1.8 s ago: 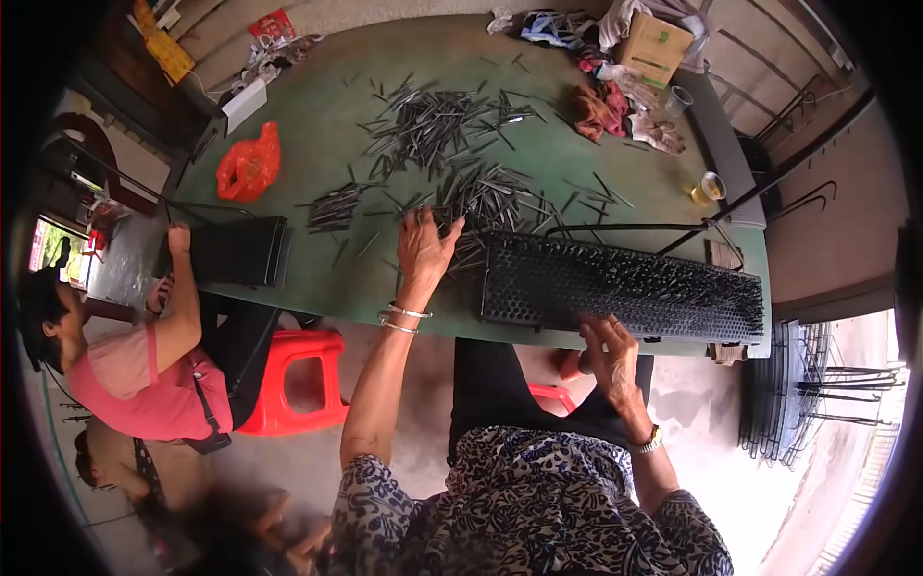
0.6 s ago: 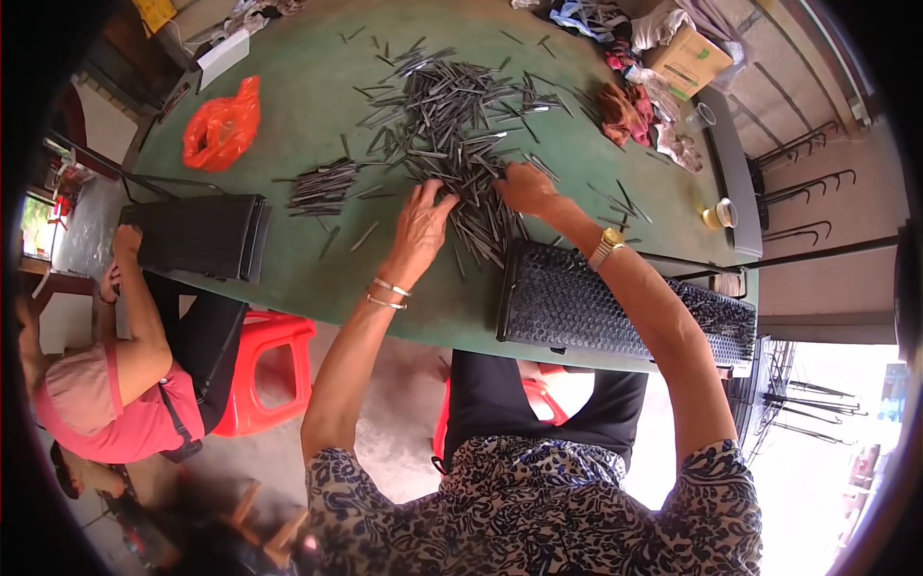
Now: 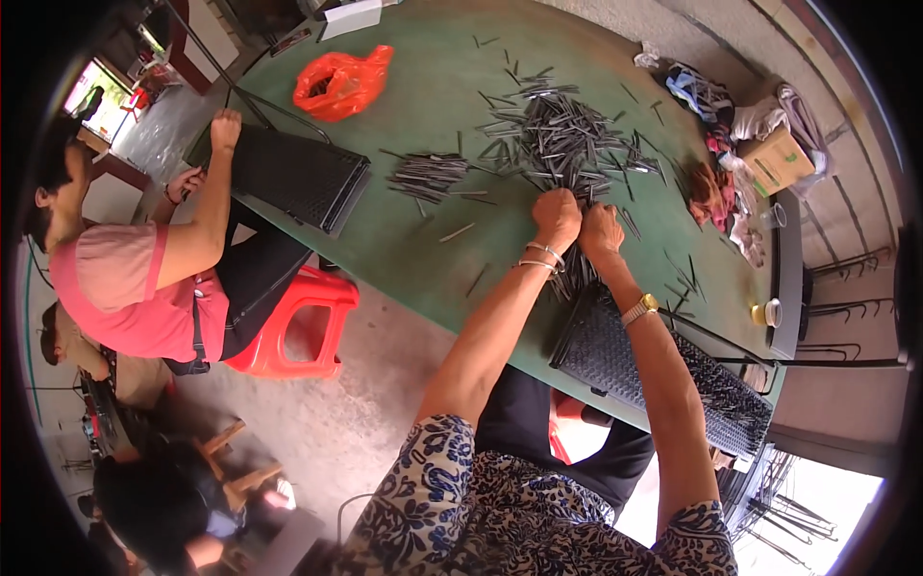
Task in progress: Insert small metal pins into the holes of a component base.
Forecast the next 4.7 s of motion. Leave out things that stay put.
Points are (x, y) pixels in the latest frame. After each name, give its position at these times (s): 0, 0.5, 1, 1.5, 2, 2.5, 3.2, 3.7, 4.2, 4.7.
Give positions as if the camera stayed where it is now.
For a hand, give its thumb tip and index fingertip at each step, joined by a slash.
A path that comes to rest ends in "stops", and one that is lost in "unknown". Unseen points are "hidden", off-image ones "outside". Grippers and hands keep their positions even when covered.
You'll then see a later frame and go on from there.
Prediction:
bundle of dark metal pins: (581, 206) (573, 201) (557, 192) (568, 200) (546, 183) (541, 221) (529, 204) (487, 212) (503, 253) (520, 268)
left hand: (578, 203)/(565, 205) (574, 178)/(568, 199) (556, 173)/(565, 180) (561, 165)/(565, 180) (553, 200)/(546, 199) (555, 240)/(544, 222) (515, 180)/(544, 187) (491, 179)/(488, 178) (522, 242)/(512, 240) (545, 267)/(534, 249)
right hand: (580, 210)/(590, 211) (568, 204)/(571, 202) (553, 204)/(552, 197) (570, 212)/(576, 192) (519, 197)/(557, 158) (556, 193)/(549, 206) (524, 185)/(539, 193) (483, 317)/(473, 277) (510, 238)/(520, 209) (533, 252)/(531, 243)

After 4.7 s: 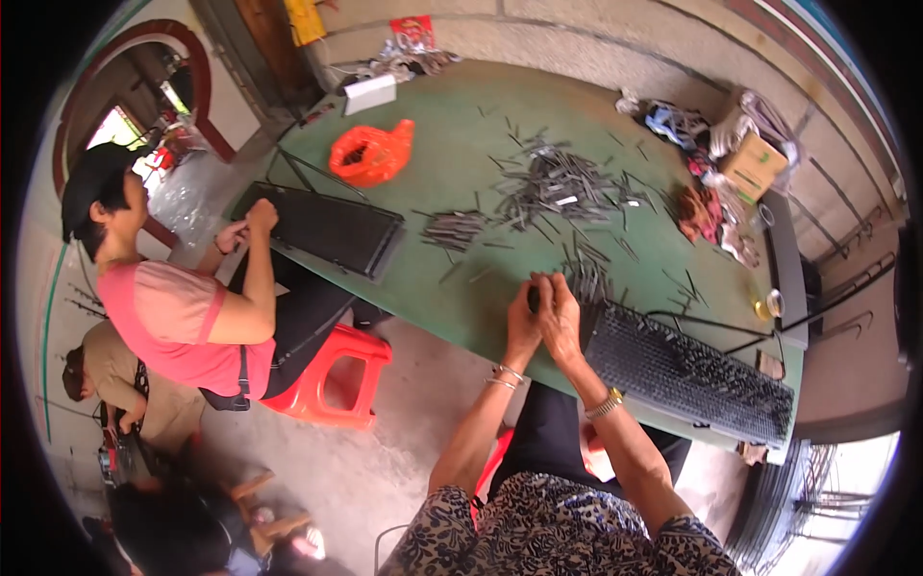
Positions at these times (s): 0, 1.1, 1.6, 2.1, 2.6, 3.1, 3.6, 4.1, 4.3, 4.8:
bundle of dark metal pins: (534, 298) (532, 293) (615, 369) (628, 411) (625, 405) (601, 391) (599, 390) (597, 389) (599, 386) (607, 386)
left hand: (554, 296)/(543, 282) (547, 284)/(545, 290) (634, 384)/(633, 379) (645, 424)/(645, 420) (643, 417)/(644, 410) (625, 393)/(620, 403) (619, 389)/(621, 392) (622, 395)/(621, 398) stops
right hand: (542, 282)/(539, 276) (592, 287)/(581, 282) (640, 346)/(628, 343) (650, 393)/(647, 392) (645, 385)/(640, 379) (644, 310)/(643, 314) (624, 302)/(630, 305) (614, 306)/(621, 304) (605, 310)/(612, 305) (626, 371)/(620, 365)

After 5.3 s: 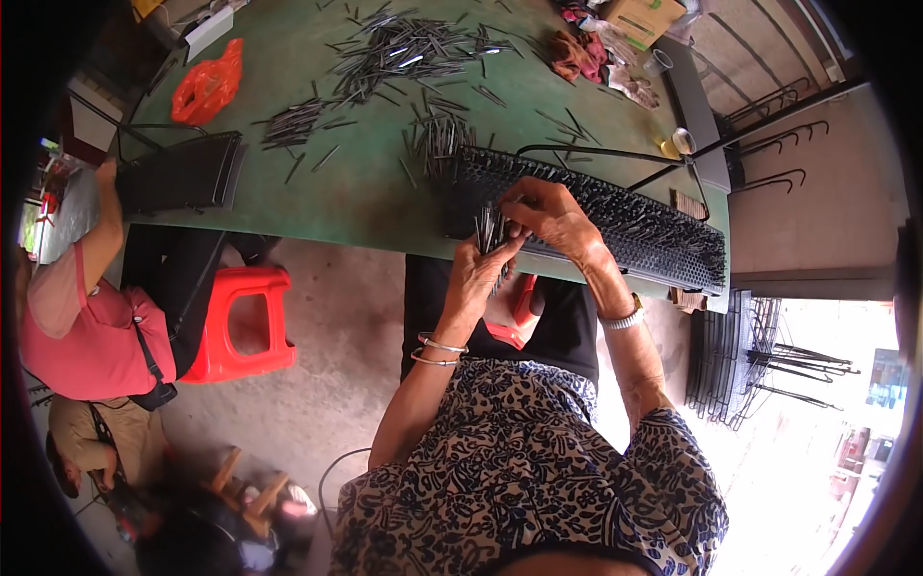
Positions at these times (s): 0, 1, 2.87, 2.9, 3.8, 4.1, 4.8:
bundle of dark metal pins: (492, 238) (483, 243) (500, 243) (501, 242) (510, 250) stops
single dark metal pin: hidden hidden hidden hidden (504, 228) (521, 183) hidden
left hand: (525, 237)/(518, 240) (512, 236)/(512, 241) (530, 245)/(529, 244) (530, 245)/(529, 245) (536, 255)/(541, 259) stops
right hand: (506, 210)/(504, 207) (498, 150)/(503, 144) (508, 149)/(513, 145) (506, 149)/(511, 145) (513, 219)/(506, 219) (532, 169)/(530, 171) (523, 156)/(522, 150)

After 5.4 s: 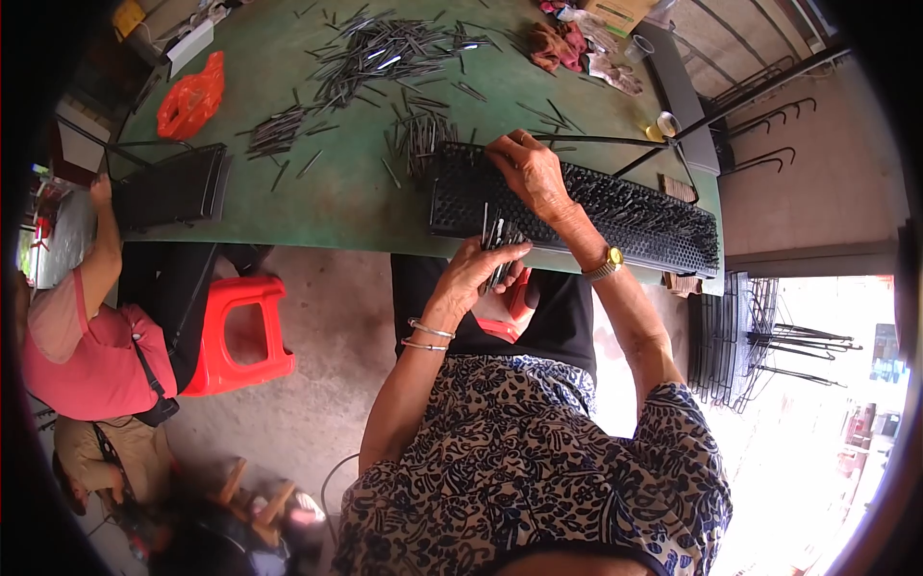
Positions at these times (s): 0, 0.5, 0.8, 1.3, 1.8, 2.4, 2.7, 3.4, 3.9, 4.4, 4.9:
left hand: (527, 246)/(518, 255) (529, 244)/(520, 252) (529, 250)/(521, 254) (535, 247)/(527, 249) (530, 245)/(522, 246) (526, 242)/(515, 245) (520, 238)/(510, 243) (532, 240)/(522, 244) (530, 245)/(519, 247) (532, 244)/(530, 242) (515, 232)/(519, 229)
right hand: (498, 155)/(495, 147) (488, 155)/(486, 144) (498, 188)/(498, 185) (524, 152)/(531, 148) (514, 152)/(518, 148) (507, 158)/(510, 153) (504, 179)/(507, 169) (521, 152)/(530, 150) (507, 188)/(516, 182) (541, 150)/(544, 148) (522, 181)/(525, 169)

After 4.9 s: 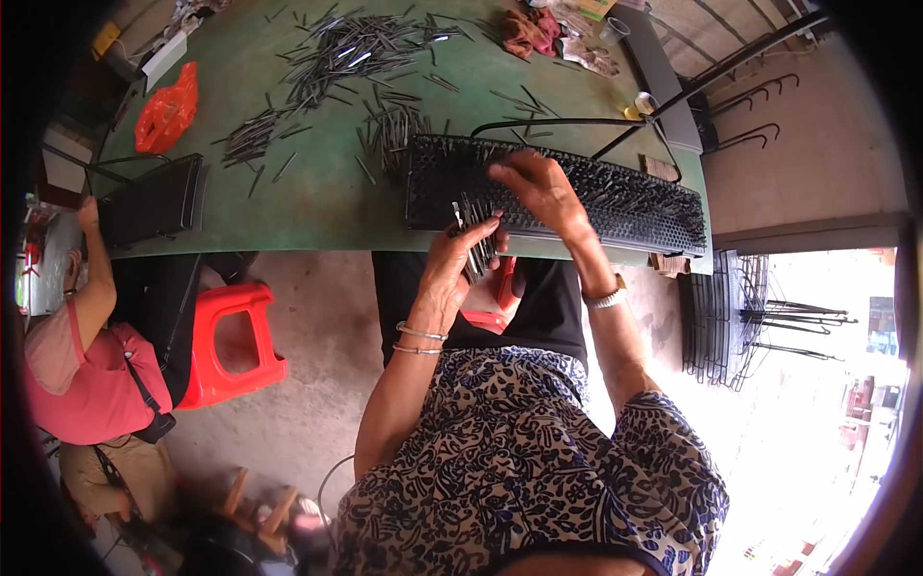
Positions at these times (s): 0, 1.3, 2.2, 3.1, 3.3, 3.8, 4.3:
bundle of dark metal pins: (476, 232) (476, 230) (464, 235) (468, 238) (464, 237) (482, 240) (500, 255)
left hand: (495, 220)/(500, 217) (499, 221)/(496, 218) (484, 219)/(485, 217) (484, 220)/(489, 220) (478, 219)/(481, 219) (499, 225)/(500, 222) (524, 247)/(518, 242)
right hand: (500, 168)/(504, 156) (502, 209)/(497, 205) (537, 160)/(533, 160) (521, 145)/(517, 138) (505, 151)/(503, 141) (527, 157)/(529, 148) (529, 235)/(525, 237)

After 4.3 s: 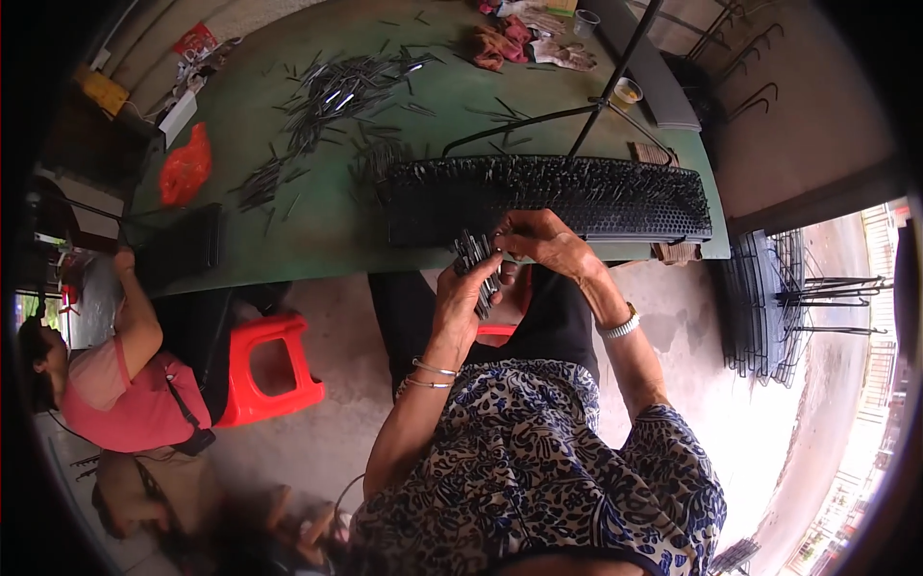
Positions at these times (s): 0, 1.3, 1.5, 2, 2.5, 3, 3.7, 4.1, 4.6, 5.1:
bundle of dark metal pins: (477, 264) (424, 264) (418, 264) (414, 263) (415, 257) (415, 255) (416, 251) (410, 254) (424, 254) (417, 253)
left hand: (498, 253)/(495, 248) (427, 246)/(435, 242) (424, 246)/(432, 246) (421, 246)/(426, 244) (421, 239)/(425, 234) (427, 238)/(430, 230) (434, 237)/(434, 231) (420, 234)/(425, 231) (427, 233)/(435, 225) (423, 230)/(427, 228)
right hand: (499, 241)/(498, 243) (416, 156)/(419, 154) (412, 161)/(415, 158) (402, 171)/(405, 165) (406, 172)/(410, 157) (425, 222)/(425, 224) (430, 218)/(430, 222) (434, 200)/(435, 200) (428, 160)/(430, 156) (411, 171)/(410, 164)

